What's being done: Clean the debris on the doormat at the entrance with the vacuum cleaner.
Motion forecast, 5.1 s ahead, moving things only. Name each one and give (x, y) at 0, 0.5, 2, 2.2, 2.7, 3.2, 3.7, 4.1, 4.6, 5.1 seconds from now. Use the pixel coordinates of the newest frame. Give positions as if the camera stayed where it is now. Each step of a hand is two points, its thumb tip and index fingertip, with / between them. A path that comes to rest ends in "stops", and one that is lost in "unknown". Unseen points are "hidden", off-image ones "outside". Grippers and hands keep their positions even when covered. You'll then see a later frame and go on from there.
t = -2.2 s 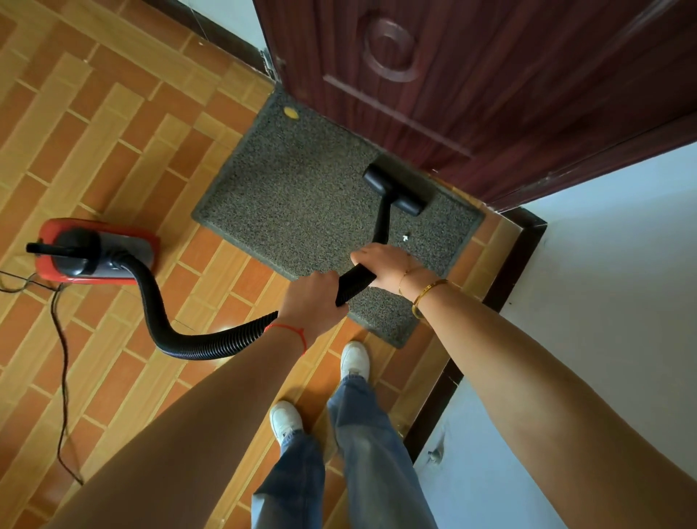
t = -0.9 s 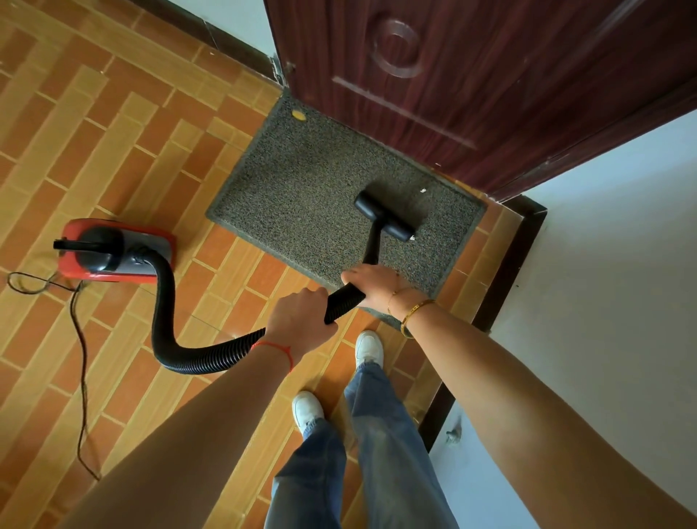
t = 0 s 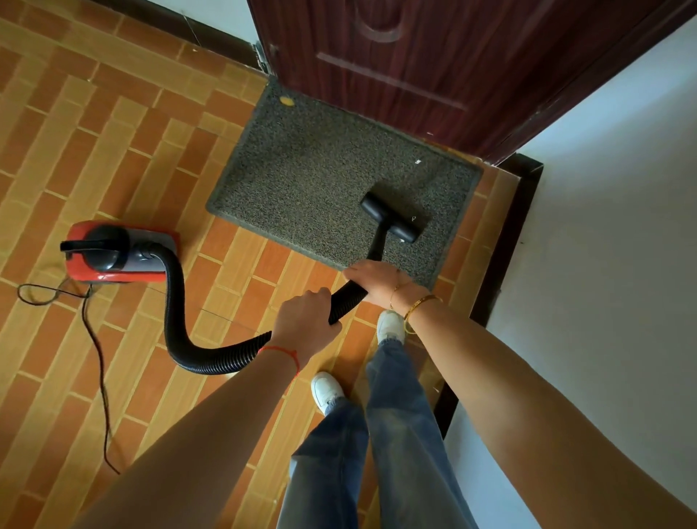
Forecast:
black vacuum hose with wand and floor nozzle: (346, 298) (399, 229) (347, 282) (326, 311) (309, 336) (360, 272) (393, 202) (388, 207) (338, 284) (284, 363)
left hand: (336, 312)/(326, 299) (393, 237)/(382, 228) (339, 295)/(328, 285) (318, 326)/(307, 315) (298, 354)/(289, 342) (354, 284)/(343, 276) (389, 208)/(379, 203) (385, 212)/(374, 206) (331, 298)/(321, 290) (274, 375)/(269, 368)
right hand: (353, 285)/(348, 277) (408, 223)/(397, 213) (360, 265)/(343, 261) (341, 291)/(326, 286) (324, 320)/(308, 310) (372, 256)/(356, 253) (408, 193)/(390, 186) (401, 194)/(386, 191) (353, 262)/(339, 258) (284, 366)/(287, 362)

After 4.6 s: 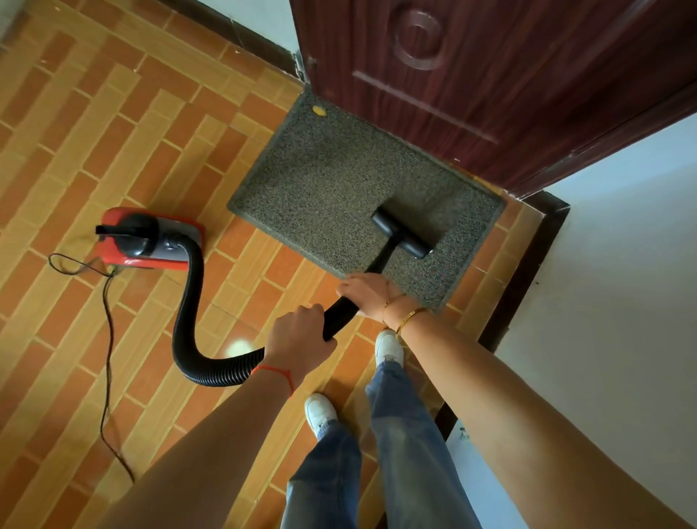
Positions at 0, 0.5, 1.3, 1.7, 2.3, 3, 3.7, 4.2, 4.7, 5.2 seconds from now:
black vacuum hose with wand and floor nozzle: (339, 314) (275, 386) (339, 321) (391, 256) (379, 281) (294, 387) (312, 387) (387, 305) (412, 267) (378, 324)
left hand: (329, 329)/(320, 319) (263, 398)/(259, 390) (328, 334)/(322, 329) (381, 263)/(375, 261) (371, 290)/(363, 286) (281, 404)/(274, 401) (300, 402)/(293, 395) (377, 314)/(369, 309) (403, 274)/(396, 270) (371, 334)/(362, 326)
right hand: (357, 293)/(343, 287) (275, 389)/(278, 386) (346, 318)/(352, 316) (394, 256)/(399, 251) (383, 279)/(389, 276) (301, 385)/(308, 385) (317, 385)/(326, 381) (390, 303)/(397, 300) (415, 267)/(422, 263) (385, 322)/(390, 319)

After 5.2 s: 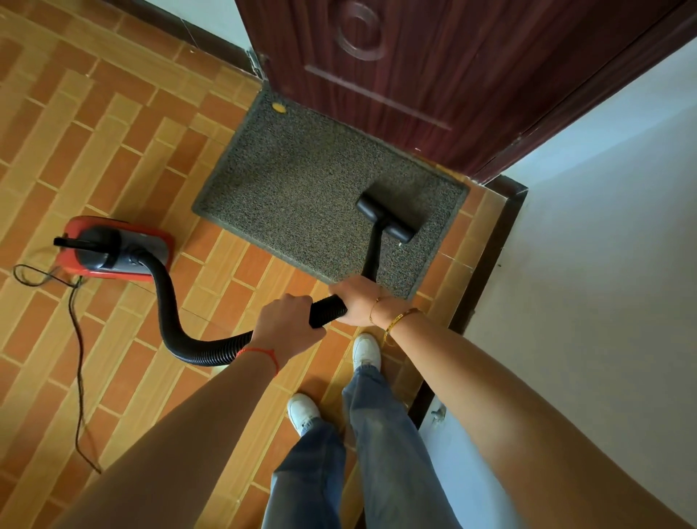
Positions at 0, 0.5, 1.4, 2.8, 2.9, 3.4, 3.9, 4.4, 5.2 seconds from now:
black vacuum hose with wand and floor nozzle: (327, 310) (283, 393) (323, 350) (308, 325) (294, 343) (235, 409) (283, 367) (354, 267) (338, 249)
left hand: (317, 320)/(310, 313) (268, 408)/(265, 397) (311, 364)/(305, 355) (297, 338)/(290, 335) (283, 359)/(275, 354) (218, 430)/(211, 423) (268, 383)/(262, 381) (345, 277)/(337, 275) (326, 258)/(319, 257)
right hand: (335, 307)/(340, 304) (291, 390)/(297, 390) (329, 347)/(337, 349) (315, 316)/(319, 315) (301, 333)/(306, 334) (246, 400)/(249, 394) (291, 356)/(294, 354) (357, 261)/(359, 258) (342, 246)/(343, 241)

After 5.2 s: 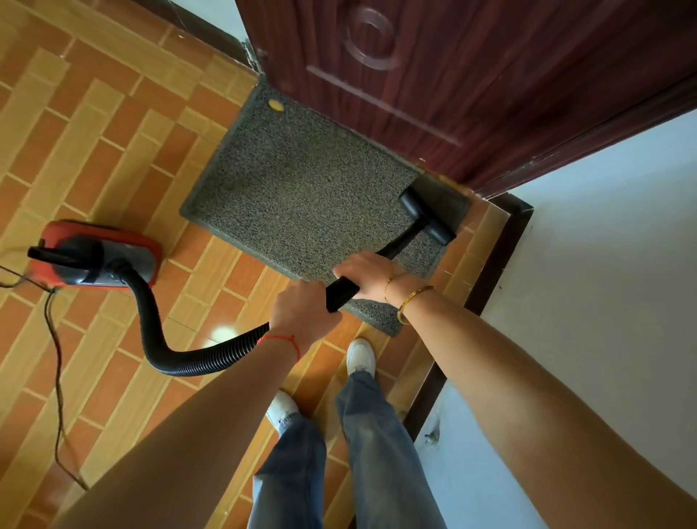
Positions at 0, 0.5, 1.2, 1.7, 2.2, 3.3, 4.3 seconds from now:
black vacuum hose with wand and floor nozzle: (341, 292) (245, 401) (218, 428) (295, 348) (353, 264) (233, 419) (265, 406)
left hand: (328, 305)/(320, 305) (228, 424)/(218, 423) (197, 455)/(188, 449) (281, 366)/(273, 364) (344, 275)/(335, 273) (215, 439)/(207, 435) (248, 427)/(239, 424)
right hand: (344, 286)/(346, 280) (253, 388)/(256, 379) (228, 414)/(230, 406) (298, 336)/(299, 328) (356, 258)/(355, 251) (244, 410)/(250, 409) (269, 394)/(275, 386)

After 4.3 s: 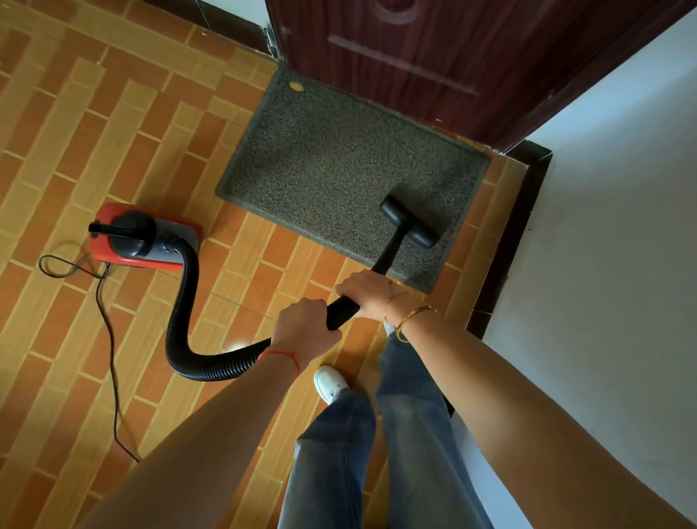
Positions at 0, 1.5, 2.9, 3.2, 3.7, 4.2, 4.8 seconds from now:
black vacuum hose with wand and floor nozzle: (341, 311) (305, 264) (232, 287) (253, 254) (251, 229) (245, 252) (299, 209)
left hand: (331, 324)/(322, 323) (299, 277)/(287, 277) (229, 305)/(218, 307) (250, 271)/(239, 274) (249, 244)/(241, 246) (235, 261)/(229, 267) (292, 217)/(284, 221)
right hand: (342, 304)/(345, 299) (310, 253)/(308, 242) (249, 250)/(239, 251) (266, 234)/(250, 226) (260, 210)/(250, 202) (255, 245)/(251, 241) (304, 202)/(299, 199)

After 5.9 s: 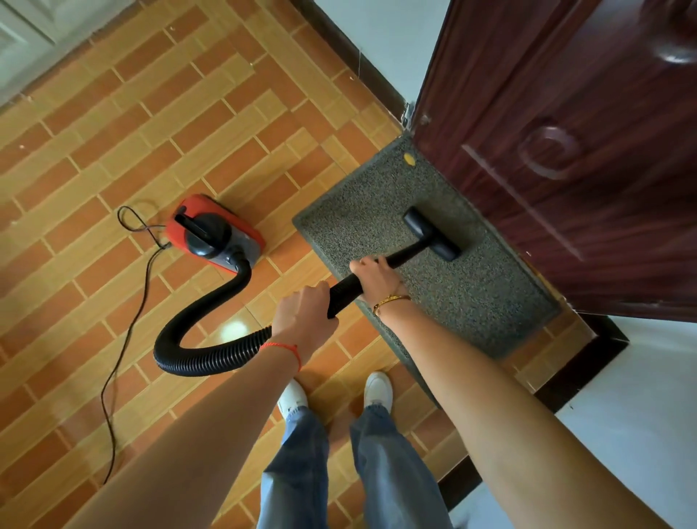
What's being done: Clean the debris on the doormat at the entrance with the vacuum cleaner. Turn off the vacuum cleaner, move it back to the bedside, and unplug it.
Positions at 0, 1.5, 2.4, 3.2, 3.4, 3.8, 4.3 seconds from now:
black vacuum hose with wand and floor nozzle: (344, 292) (154, 241) (129, 127) (157, 129) (151, 119) (210, 101) (204, 106)
left hand: (328, 307)/(325, 293) (57, 252)/(68, 210) (56, 147)/(24, 78) (113, 227)/(106, 207) (132, 225)/(122, 204) (163, 217)/(165, 206) (182, 202)/(184, 189)
right hand: (363, 286)/(359, 272) (202, 275)/(220, 265) (167, 170)/(186, 166) (169, 181)/(188, 186) (159, 175)/(182, 182) (157, 214)/(228, 191) (171, 223)/(214, 193)

